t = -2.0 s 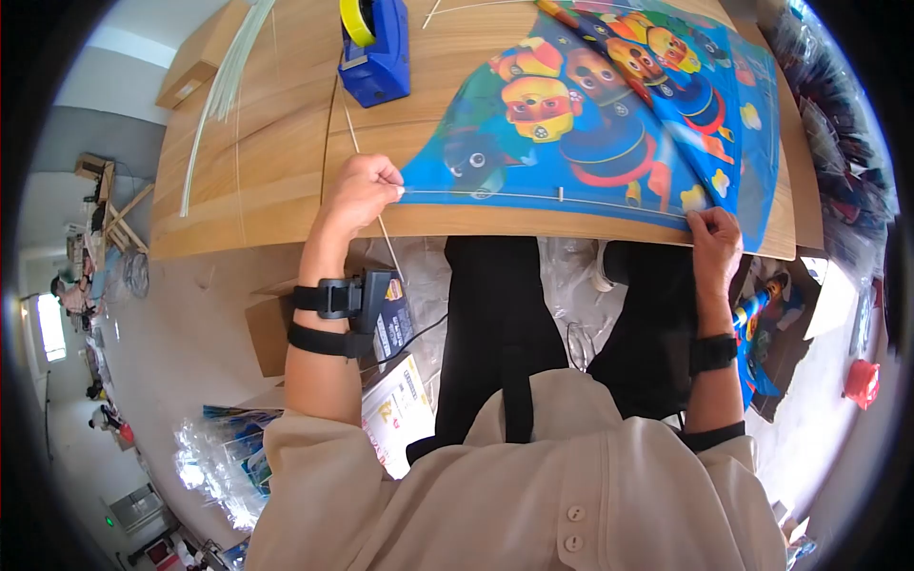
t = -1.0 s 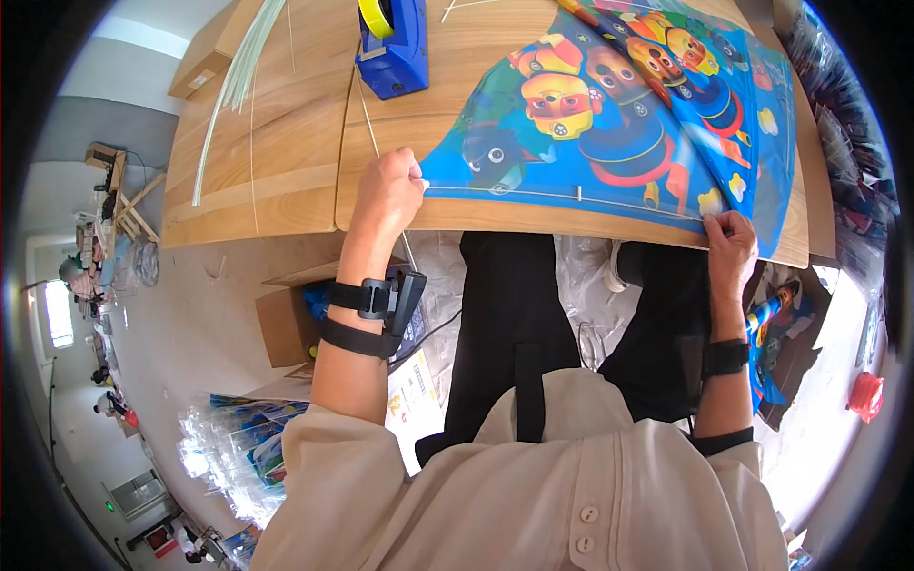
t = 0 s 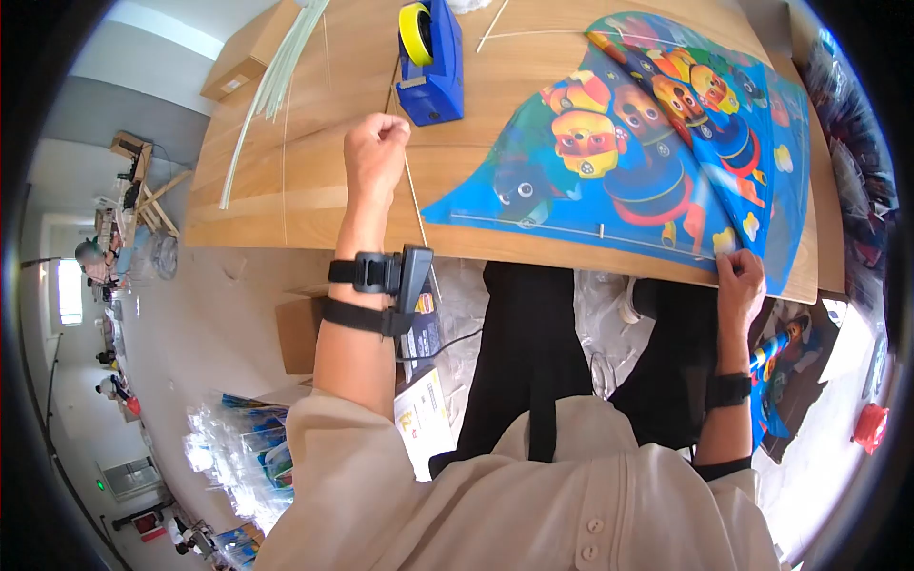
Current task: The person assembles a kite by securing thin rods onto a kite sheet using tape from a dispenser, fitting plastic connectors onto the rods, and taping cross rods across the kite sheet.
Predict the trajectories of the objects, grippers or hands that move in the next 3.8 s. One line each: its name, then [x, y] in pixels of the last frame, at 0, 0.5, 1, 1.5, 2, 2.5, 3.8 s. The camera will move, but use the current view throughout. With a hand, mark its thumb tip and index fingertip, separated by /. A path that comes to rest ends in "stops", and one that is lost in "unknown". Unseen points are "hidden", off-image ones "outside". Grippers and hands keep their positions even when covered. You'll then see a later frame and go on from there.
left hand: [404, 126]/[405, 127] [414, 69]/[411, 70] [410, 97]/[405, 102] [450, 188]/[445, 189] [449, 213]/[447, 214] [446, 215]/[424, 210] [445, 209]/[427, 207]

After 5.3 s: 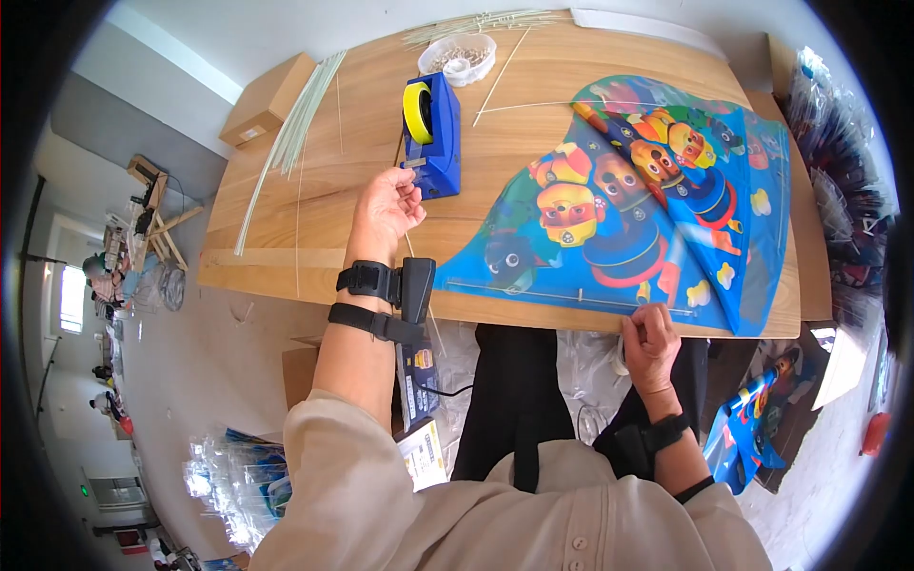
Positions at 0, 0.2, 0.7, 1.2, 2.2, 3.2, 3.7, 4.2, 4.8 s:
small clear tape piece: hidden hidden [404, 165] [414, 166] [580, 293] [575, 283] [566, 292] stops
left hand: [409, 172]/[407, 177] [414, 173]/[416, 180] [398, 161]/[390, 159] [405, 163]/[393, 162] [565, 281]/[558, 278] [583, 283]/[573, 271] [555, 273]/[564, 296] [559, 272]/[565, 295] [558, 329]/[569, 286]
right hand: [630, 321]/[640, 325] [630, 321]/[639, 325] [631, 320]/[640, 326] [631, 319]/[641, 326] [625, 333]/[632, 332] [600, 338]/[605, 316] [590, 341]/[602, 304] [575, 344]/[581, 313] [581, 338]/[583, 318]

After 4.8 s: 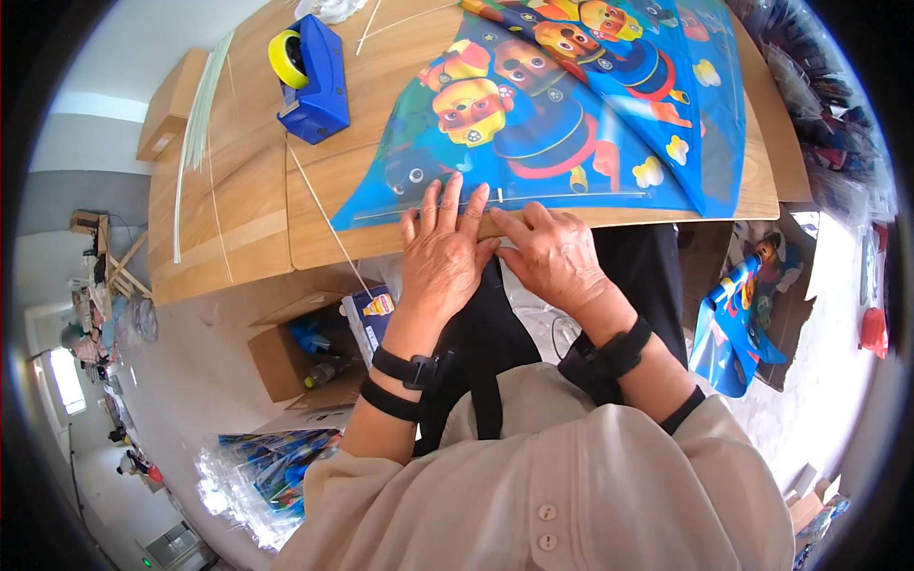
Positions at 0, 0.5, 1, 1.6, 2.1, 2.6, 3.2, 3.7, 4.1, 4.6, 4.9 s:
blue cartoon kite sheet: [520, 126] [521, 124] [520, 119] [524, 116] [528, 110] [530, 106] [585, 52] [610, 63] stops
thin rod with plastic connector: [500, 197] [500, 197] [499, 197] [500, 185] [499, 180] [501, 168] hidden hidden hidden hidden hidden
thin rod with plastic connector: [443, 7] [443, 7] [443, 7] [443, 7] [443, 7] [443, 7] [443, 7] outside outside [440, 8] [542, 154]
left hand: [483, 239]/[480, 187] [353, 228]/[343, 203] [341, 209]/[337, 192] [332, 172]/[330, 166] [442, 205]/[446, 179] [441, 206]/[447, 185] [364, 123]/[362, 125] [406, 19]/[384, 12] [422, 30]/[421, 23] [397, 75]/[396, 69] [426, 173]/[430, 169]
right hand: [508, 244]/[503, 220] [515, 207]/[514, 192] [519, 197]/[520, 193] [515, 182]/[523, 178] [514, 196]/[519, 175] [499, 172]/[504, 171] [642, 60]/[653, 56] [586, 122]/[583, 100] [593, 165]/[592, 155] [597, 191]/[596, 184] [616, 188]/[619, 176]

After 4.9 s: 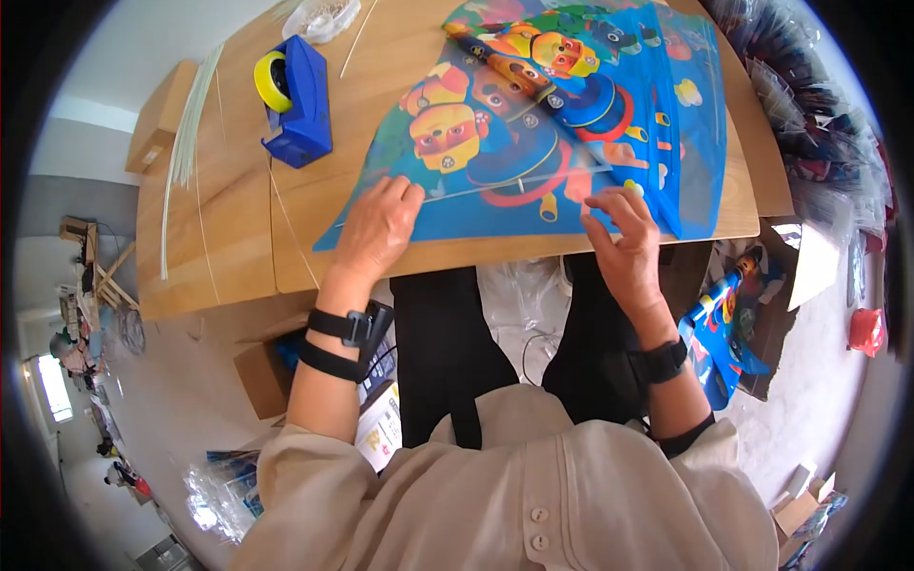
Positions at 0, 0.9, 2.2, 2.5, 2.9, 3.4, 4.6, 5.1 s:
thin rod with plastic connector: [518, 184] [448, 218] [450, 223] [451, 225] [452, 227] [470, 224] stops
long thin pale rod: [291, 228] [291, 228] [291, 228] [291, 228] [291, 228] [291, 228] [301, 235] [324, 265]
left hand: [406, 203]/[409, 199] [415, 260]/[403, 227] [413, 264]/[401, 232] [413, 264]/[401, 232] [412, 264]/[401, 231] [412, 266]/[404, 230] [332, 300]/[328, 310] [372, 387]/[366, 397]
right hand: [591, 217]/[593, 205] [519, 214]/[535, 206] [512, 222]/[513, 216] [479, 226]/[484, 221] [474, 227]/[479, 222] [616, 180]/[621, 173] [493, 267]/[487, 254] [339, 336]/[344, 340]

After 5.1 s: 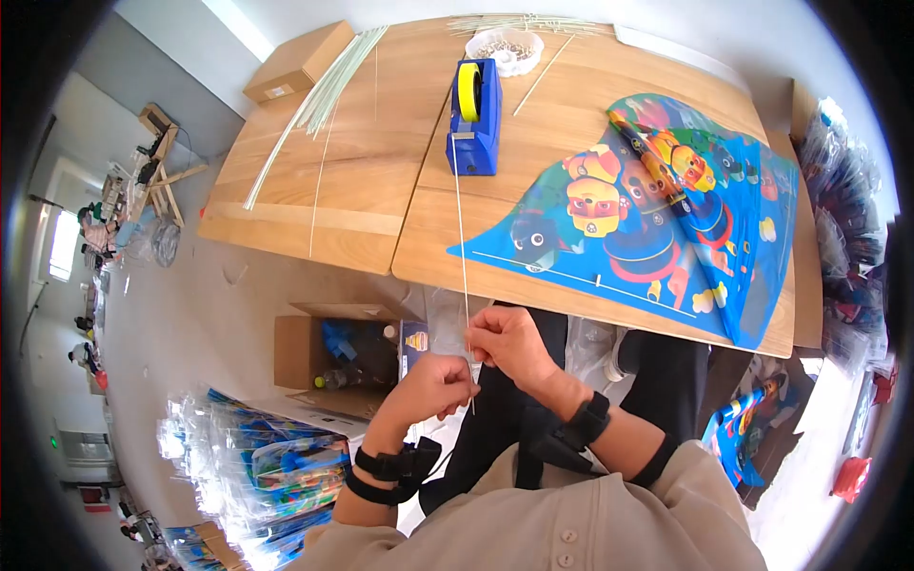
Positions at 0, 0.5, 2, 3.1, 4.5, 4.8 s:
long thin pale rod: [464, 268] [469, 270] [436, 251] [446, 210] stops
long clear tape strip: hidden hidden [442, 301] [442, 284] [603, 289] [592, 287]
left hand: [474, 390]/[464, 398] [444, 138]/[445, 142] [424, 418]/[422, 419] [419, 422]/[418, 421] [451, 257]/[454, 252] [464, 251]/[466, 247]
right hand: [465, 334]/[467, 339] [468, 336]/[470, 345] [447, 251]/[453, 258] [458, 150]/[466, 153] [704, 319]/[708, 323] [708, 314]/[711, 323]

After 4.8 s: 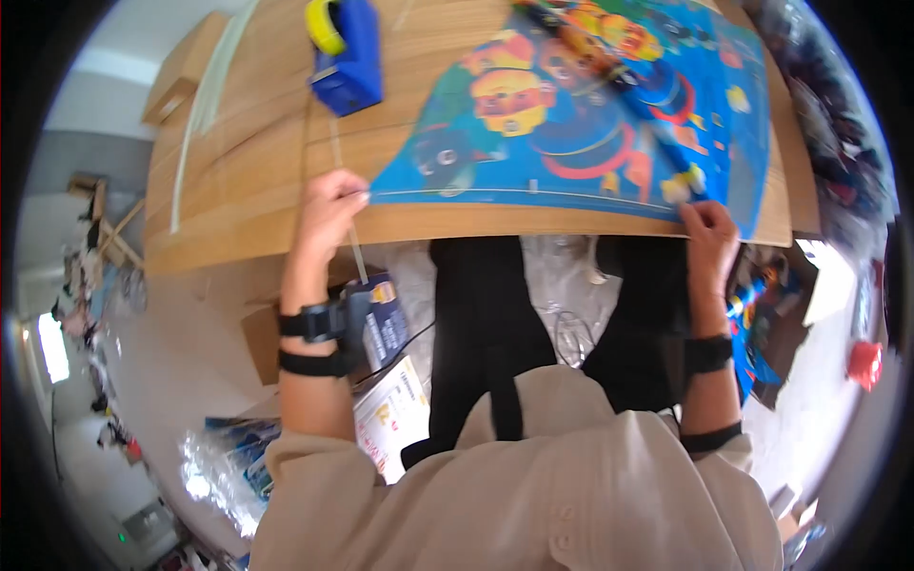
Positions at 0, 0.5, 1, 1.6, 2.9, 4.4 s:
left hand: [364, 199]/[366, 192] [368, 192]/[366, 187] [366, 192]/[365, 187] [368, 190]/[366, 184] [364, 195]/[348, 192] [306, 73]/[301, 76]
right hand: [685, 205]/[691, 214] [679, 206]/[687, 216] [676, 206]/[687, 222] [675, 205]/[685, 221] [684, 211]/[696, 224] [579, 250]/[590, 249]

